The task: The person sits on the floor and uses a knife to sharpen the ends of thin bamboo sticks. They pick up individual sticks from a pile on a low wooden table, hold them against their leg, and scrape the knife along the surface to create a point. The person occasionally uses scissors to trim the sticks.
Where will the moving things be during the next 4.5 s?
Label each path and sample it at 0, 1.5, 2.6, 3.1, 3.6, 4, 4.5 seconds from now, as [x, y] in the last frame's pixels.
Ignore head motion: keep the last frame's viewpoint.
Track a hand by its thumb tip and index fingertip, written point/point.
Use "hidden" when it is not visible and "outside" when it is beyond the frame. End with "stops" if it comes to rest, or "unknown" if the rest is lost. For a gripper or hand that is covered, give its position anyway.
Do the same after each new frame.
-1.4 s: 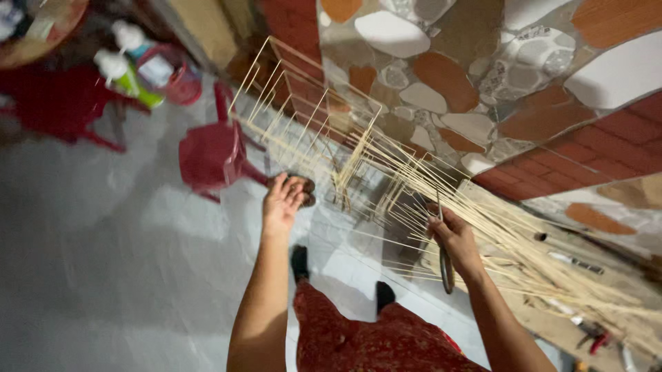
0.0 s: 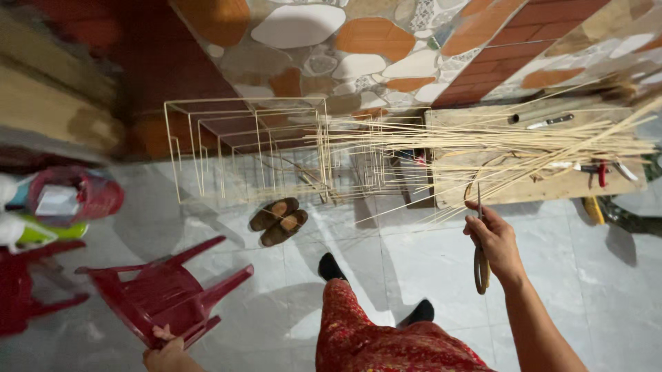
red plastic chair: [157, 298] [474, 324] [502, 329] [475, 288] hidden hidden hidden
metal scissors: [480, 243] outside [629, 221] [580, 230] [550, 214] stops
left hand: [152, 330]/[152, 315] [459, 287]/[460, 278] [481, 297]/[477, 290] [467, 268]/[464, 262] [516, 236]/[523, 230] [513, 241]/[518, 238] [516, 239]/[521, 237]
right hand: [469, 218]/[465, 204] outside/[658, 218] [609, 198]/[599, 192] [564, 210]/[563, 199] [533, 218]/[528, 207] stops

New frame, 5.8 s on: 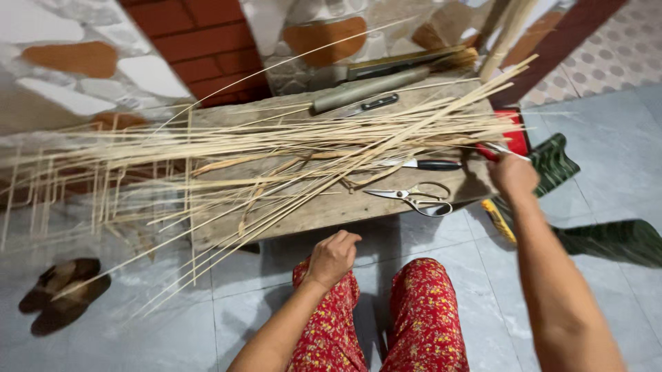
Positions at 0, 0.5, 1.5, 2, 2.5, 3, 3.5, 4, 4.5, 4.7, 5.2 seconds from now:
red and white pruning shears: [494, 152] [526, 148] [399, 278] hidden hidden hidden hidden hidden hidden hidden hidden
knife with black and red handle: [416, 164] [416, 164] [416, 164] [416, 164] [416, 164] [416, 164] [429, 158] [427, 169] [425, 170] [431, 169] [442, 155]
left hand: [353, 244]/[357, 239] [349, 238]/[353, 235] [406, 305]/[410, 306] [378, 250]/[383, 243] [386, 241]/[388, 232] [363, 213]/[368, 211] [331, 192]/[333, 188] [295, 199]/[291, 194] [290, 200]/[286, 197] [288, 195]/[284, 191] [329, 196]/[325, 181]
right hand: [487, 163]/[498, 161] [541, 156]/[552, 159] [434, 272]/[432, 272] [375, 264]/[380, 266] [345, 228]/[347, 229] [362, 268]/[356, 269] [451, 163]/[448, 150] [446, 161]/[443, 157] [432, 174]/[437, 164] [440, 174]/[444, 164] [454, 161]/[452, 157]

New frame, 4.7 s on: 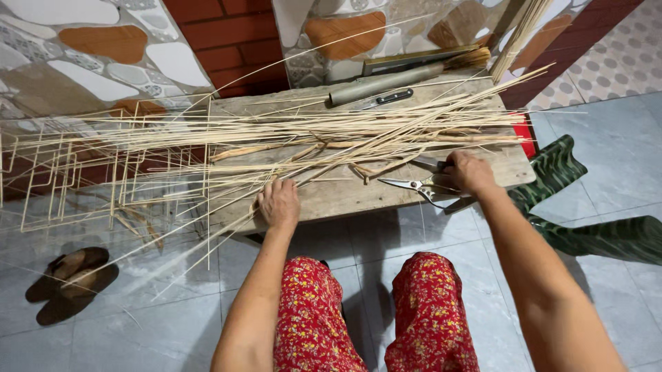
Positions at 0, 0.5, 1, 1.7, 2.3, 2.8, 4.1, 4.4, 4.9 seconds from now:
knife with black and red handle: [437, 163] [447, 150] [453, 169] [389, 173] [385, 172] [383, 172] [398, 164] [408, 166] [410, 165]
bent brown bamboo strip: hidden hidden hidden hidden [292, 151] hidden [290, 101] [388, 180] [394, 181]
long tan bamboo strip: [281, 145] [281, 145] [281, 145] [281, 145] [281, 145] [281, 145] [281, 145] [281, 145] [265, 149]
left hand: [296, 186]/[292, 182] [337, 187]/[333, 172] [328, 187]/[329, 181] [280, 149]/[281, 144] [274, 143]/[270, 136] [286, 141]/[285, 132] [295, 102]/[300, 107] [385, 189]/[386, 171] [246, 157]/[239, 152]
right hand: [445, 168]/[449, 159] [458, 155]/[457, 152] [467, 174]/[468, 180] [384, 194]/[383, 191] [382, 187]/[379, 181] [380, 188]/[376, 182] [383, 178]/[378, 174] [394, 172]/[389, 167] [396, 171]/[393, 173]

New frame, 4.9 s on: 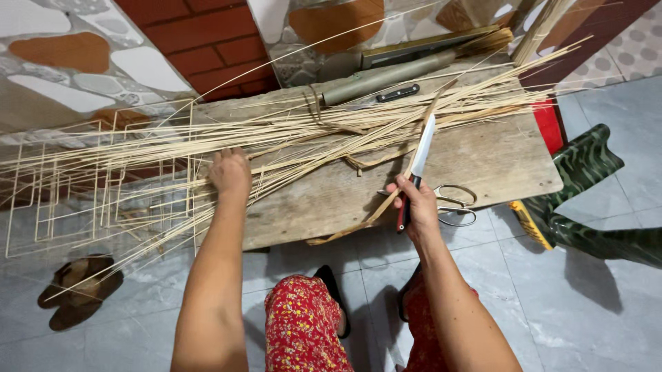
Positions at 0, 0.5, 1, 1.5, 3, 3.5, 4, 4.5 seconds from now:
knife with black and red handle: [417, 172] [423, 171] [418, 170] [465, 185] [502, 193] [490, 189] [474, 186] [485, 190]
bent brown bamboo strip: [399, 188] [403, 186] [395, 190] [436, 193] [471, 197] [459, 203] [448, 202] [448, 199]
long tan bamboo strip: [264, 151] [272, 90] [422, 193] [492, 193] [517, 192] [500, 195] [475, 195] [480, 193]
twisted brown bamboo strip: hidden [290, 165] [290, 165] [290, 165] [417, 36] [328, 63] [421, 222] [434, 205]
curved tan bamboo strip: [388, 158] [388, 158] [388, 158] [388, 158] [388, 158] [388, 158] [388, 158] [400, 150]
left hand: [244, 160]/[237, 154] [164, 116]/[158, 119] [342, 194]/[344, 185] [378, 208]/[372, 197] outside [395, 37]/[411, 23] [423, 227]/[425, 225] [378, 158]/[372, 155]
right hand: [401, 177]/[398, 179] [408, 176]/[406, 176] [404, 182]/[398, 179] [450, 180]/[448, 179] [495, 190]/[487, 185] [485, 189]/[473, 185] [456, 191]/[458, 182] [466, 188]/[466, 185]

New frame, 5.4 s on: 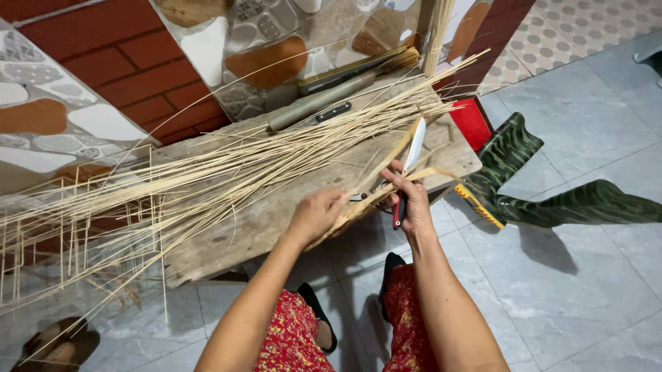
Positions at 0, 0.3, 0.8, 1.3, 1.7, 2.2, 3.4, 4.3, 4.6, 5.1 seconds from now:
knife with black and red handle: [408, 172] [407, 170] [487, 169] [587, 193] [512, 189] [468, 158] [360, 184] stops
bent brown bamboo strip: [387, 189] [390, 187] [460, 187] [568, 204] [489, 188] [439, 202] stops
long tan bamboo strip: [403, 179] [405, 176] [471, 184] [581, 196] [499, 180] [455, 194] stops
twisted brown bamboo strip: [379, 194] [382, 194] [453, 189] [561, 212] [484, 197] [430, 207] stops
curved tan bamboo strip: [383, 165] [407, 159] [487, 166] [584, 183] [489, 188] [436, 197] stops
single thin bamboo stick: hidden hidden hidden hidden hidden hidden [220, 219] [263, 188] [264, 190] [273, 191]
left hand: [345, 200]/[344, 199] [349, 211]/[347, 202] [334, 224]/[333, 223] [251, 194]/[254, 195] [259, 209]/[240, 199] [269, 210]/[259, 196] [215, 222]/[213, 219] [272, 193]/[268, 183] [268, 188]/[266, 184] [277, 191]/[275, 186]
right hand: [396, 178]/[394, 164] [393, 181]/[391, 166] [474, 179]/[474, 168] [568, 197]/[570, 189] [497, 187]/[500, 191] [451, 165]/[455, 153] [350, 188]/[346, 184] stops

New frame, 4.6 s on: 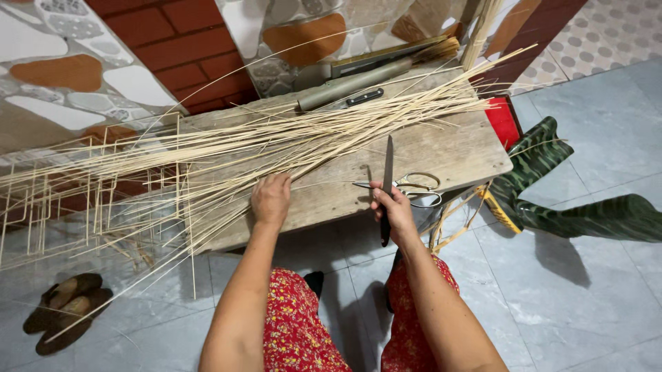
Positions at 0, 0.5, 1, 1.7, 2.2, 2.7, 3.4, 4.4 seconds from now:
knife with black and red handle: [387, 189] [386, 190] [386, 192] [389, 188] [396, 188] [445, 181] [347, 292] [283, 315]
single thin bamboo stick: [284, 182] [293, 184] [287, 193] [291, 237] [225, 281] [175, 326] [171, 332] [244, 338]
left hand: [289, 181]/[288, 176] [298, 185]/[296, 179] [286, 189]/[287, 185] [284, 241]/[284, 235] [163, 335]/[162, 327] outside [173, 331]/[175, 323] [228, 371]/[231, 347]
right hand: [376, 191]/[371, 185] [376, 193]/[371, 186] [376, 194]/[371, 186] [380, 186]/[370, 178] [383, 184]/[376, 183] [433, 168]/[426, 168] [333, 269]/[318, 263] [283, 329]/[269, 300]

